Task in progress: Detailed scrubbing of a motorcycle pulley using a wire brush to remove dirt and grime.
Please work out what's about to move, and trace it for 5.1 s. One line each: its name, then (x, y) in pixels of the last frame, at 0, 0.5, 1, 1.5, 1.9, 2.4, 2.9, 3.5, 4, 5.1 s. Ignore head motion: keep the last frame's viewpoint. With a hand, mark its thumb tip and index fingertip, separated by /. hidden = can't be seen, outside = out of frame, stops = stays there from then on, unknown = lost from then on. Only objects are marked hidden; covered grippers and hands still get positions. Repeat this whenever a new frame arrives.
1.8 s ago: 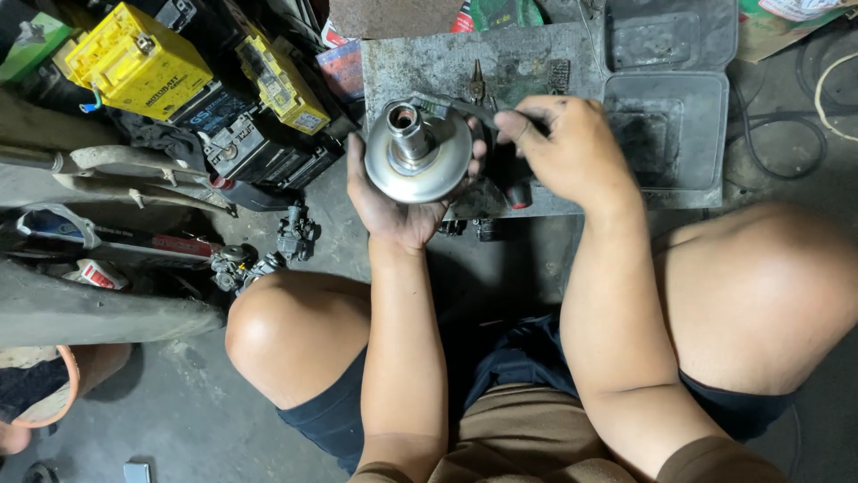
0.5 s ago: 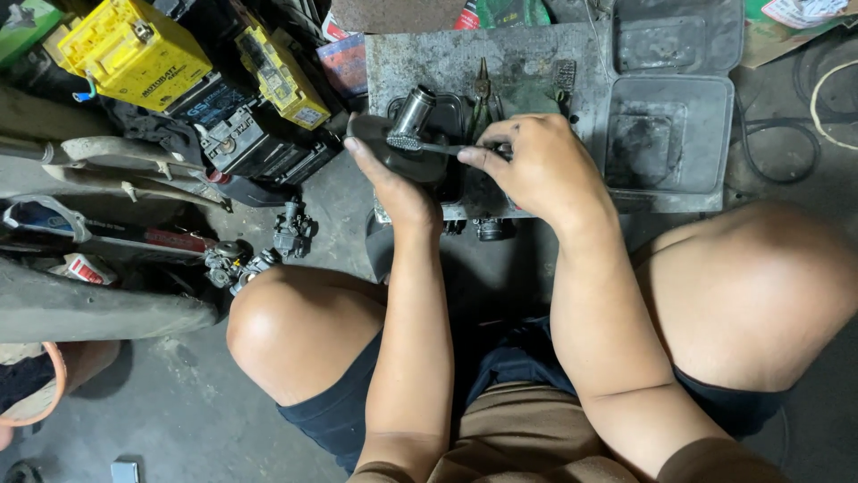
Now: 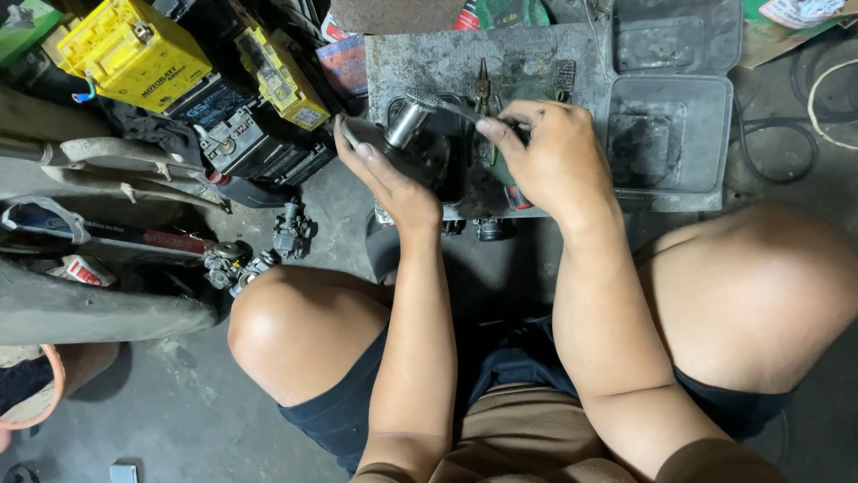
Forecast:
silver metal pulley half with shaft: (391, 145) (392, 146) (398, 144) (394, 141) (391, 141) (378, 141) (381, 140) (404, 147) (418, 155) (442, 169)
small wire brush: (469, 115) (463, 156) (459, 136) (476, 150) (466, 158) (464, 167) (487, 148) (506, 126) (509, 135) (489, 112)
left hand: (363, 133)/(336, 116) (347, 127)/(365, 114) (326, 138)/(372, 114) (324, 145)/(365, 99) (324, 155)/(358, 108) (306, 170)/(344, 129) (308, 157)/(369, 97) (338, 140)/(394, 85) (347, 133)/(421, 88) (367, 134)/(460, 122)
right hand: (491, 131)/(498, 138) (483, 157)/(490, 160) (471, 139)/(486, 137) (499, 151)/(508, 155) (489, 161)/(496, 166) (480, 172)/(487, 174) (512, 150)/(519, 154) (528, 135)/(541, 126) (536, 146)/(549, 135) (516, 126)/(524, 135)

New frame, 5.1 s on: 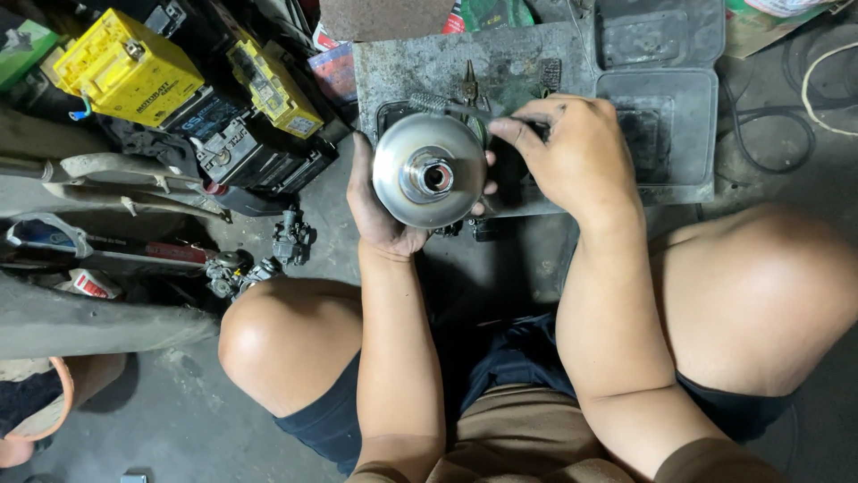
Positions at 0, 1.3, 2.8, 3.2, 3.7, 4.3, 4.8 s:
silver metal pulley half with shaft: (429, 170) (379, 152) (332, 156) (333, 158) (339, 157) (341, 157) (348, 154)
small wire brush: (473, 113) (458, 121) (462, 150) (463, 118) (455, 145) (454, 130) (440, 132)
left hand: (352, 138)/(445, 124) (300, 151)/(356, 102) (271, 184)/(312, 112) (275, 189)/(316, 118) (273, 181)/(322, 121) (284, 183)/(332, 121) (301, 174)/(340, 117)
right hand: (501, 125)/(509, 134) (477, 129)/(489, 137) (461, 147)/(475, 141) (487, 121)/(501, 121) (470, 142)/(479, 149) (480, 129)/(484, 135) (461, 131)/(468, 143)

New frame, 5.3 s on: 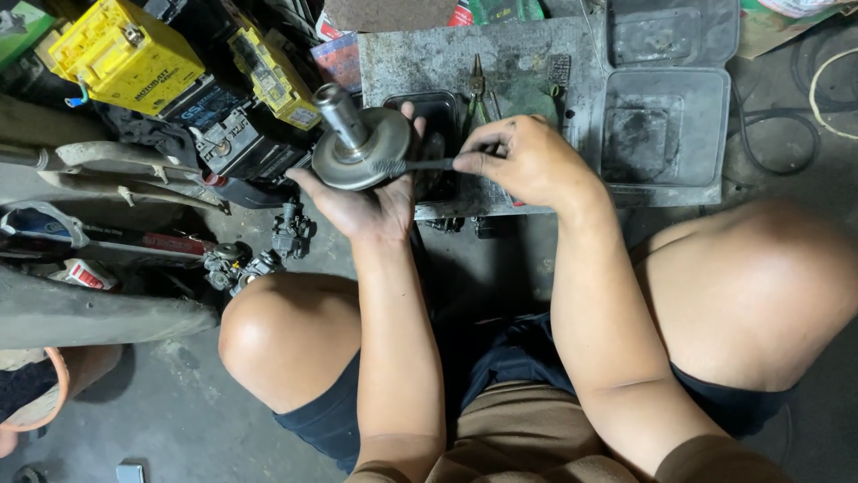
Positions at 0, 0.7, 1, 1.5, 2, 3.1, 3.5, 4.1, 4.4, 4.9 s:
silver metal pulley half with shaft: (359, 146) (392, 143) (405, 148) (416, 155) (430, 153) (408, 157) (386, 154) (363, 148) (359, 148) (356, 146)
small wire brush: (437, 164) (442, 171) (428, 159) (436, 141) (470, 127) (476, 108) (458, 108) (456, 152) (460, 130) (442, 160)
left hand: (290, 171)/(344, 117) (300, 146)/(383, 115) (301, 134)/(389, 107) (332, 112)/(423, 97) (444, 135)/(427, 96) (322, 166)/(397, 92) (289, 159)/(370, 90) (279, 158)/(342, 90) (280, 160)/(336, 90) (280, 163)/(342, 93)
right hand: (455, 158)/(466, 165) (472, 168)/(476, 172) (457, 159)/(461, 164) (463, 146)/(471, 156) (502, 137)/(508, 146) (508, 124)/(522, 122) (487, 119)/(500, 114) (486, 153)/(490, 140) (489, 135)/(493, 124) (477, 164)/(480, 159)

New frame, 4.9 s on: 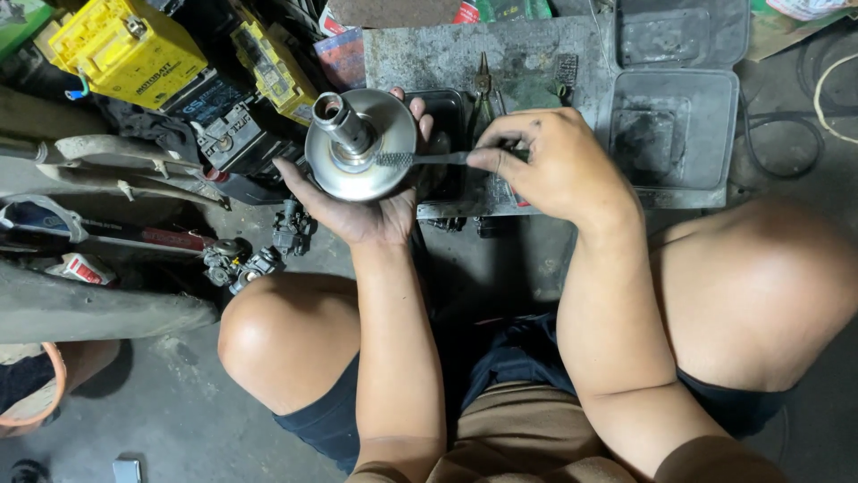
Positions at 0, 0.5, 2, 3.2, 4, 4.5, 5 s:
silver metal pulley half with shaft: (358, 142) (361, 144) (357, 147) (380, 151) (380, 150) (381, 150) (391, 150)
small wire brush: (445, 158) (432, 180) (413, 182) (452, 131) (464, 129) (475, 135) (478, 112)
left hand: (281, 159)/(344, 88) (284, 162)/(345, 95) (285, 164)/(313, 130) (288, 148)/(352, 109) (299, 139)/(364, 114) (293, 139)/(364, 112) (311, 128)/(395, 110)
right hand: (481, 163)/(484, 157) (464, 181)/(462, 180) (443, 182)/(445, 194) (476, 131)/(479, 138) (487, 129)/(492, 136) (497, 137)/(498, 148) (498, 121)/(507, 123)

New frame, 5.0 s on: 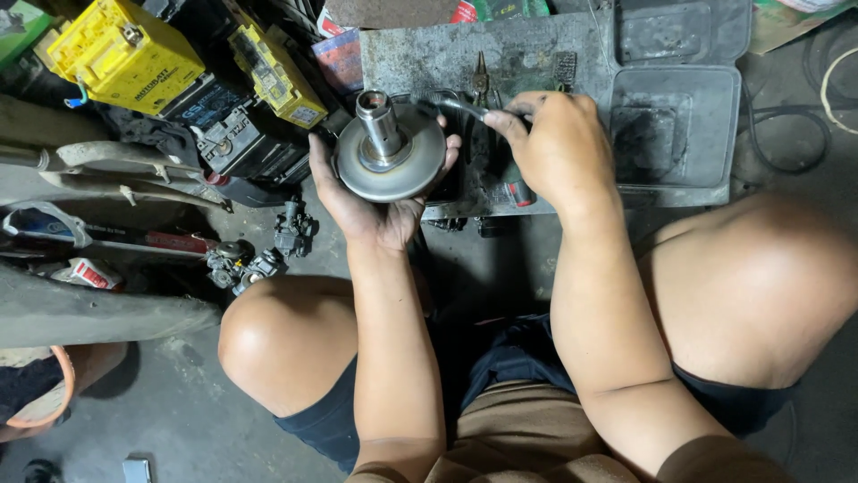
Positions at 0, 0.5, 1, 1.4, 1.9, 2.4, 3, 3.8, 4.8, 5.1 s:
silver metal pulley half with shaft: (389, 150) (393, 148) (396, 149) (402, 151) (410, 156) (417, 155) (385, 138) (372, 143) (409, 142) (392, 143)
small wire brush: (476, 111) (443, 148) (456, 147) (470, 145) (483, 146) (483, 141) (448, 127) (444, 119) (485, 89) (492, 99)
left hand: (308, 130)/(392, 110) (322, 134)/(396, 103) (327, 134)/(400, 104) (333, 132)/(415, 104) (343, 125)/(423, 104) (349, 127)/(439, 109) (344, 150)/(337, 112) (423, 132)/(318, 142) (470, 138)/(369, 129) (433, 132)/(338, 131)
right hand: (496, 120)/(505, 122) (471, 148)/(476, 137) (485, 145)/(492, 131) (494, 143)/(498, 129) (507, 139)/(510, 127) (504, 131)/(512, 116) (477, 124)/(487, 117) (465, 116)/(480, 110) (516, 97)/(539, 99) (525, 112)/(550, 110)

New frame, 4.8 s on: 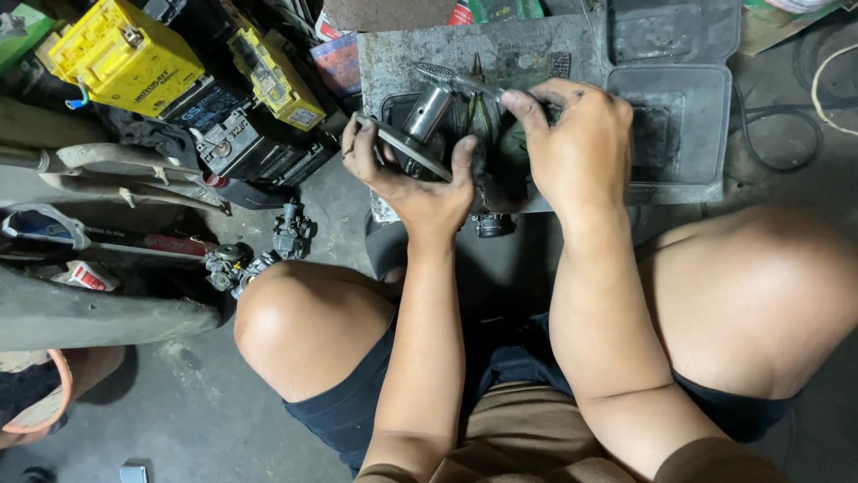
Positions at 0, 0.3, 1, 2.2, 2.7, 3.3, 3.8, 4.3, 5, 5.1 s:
silver metal pulley half with shaft: (409, 140) (392, 142) (386, 141) (383, 149) (381, 152) (370, 147) (354, 144) stops
small wire brush: (483, 89) (489, 99) (501, 87) (505, 91) (496, 119) (489, 109) (481, 127) (487, 129) (481, 121) (477, 112)
left hand: (468, 137)/(370, 126) (432, 130)/(339, 130) (310, 144)/(348, 95) (323, 131)/(354, 92) (338, 132)/(360, 91) (323, 137)/(343, 92) (344, 148)/(304, 98) (374, 155)/(313, 98) (375, 146)/(313, 99) (368, 144)/(310, 98)
right hand: (513, 96)/(536, 98) (522, 110)/(546, 109) (534, 93)/(554, 87) (532, 92)/(549, 78) (517, 113)/(532, 101) (516, 105)/(540, 99) (518, 128)/(514, 163) (518, 126)/(522, 160) (504, 124)/(517, 133) (498, 118)/(523, 112)

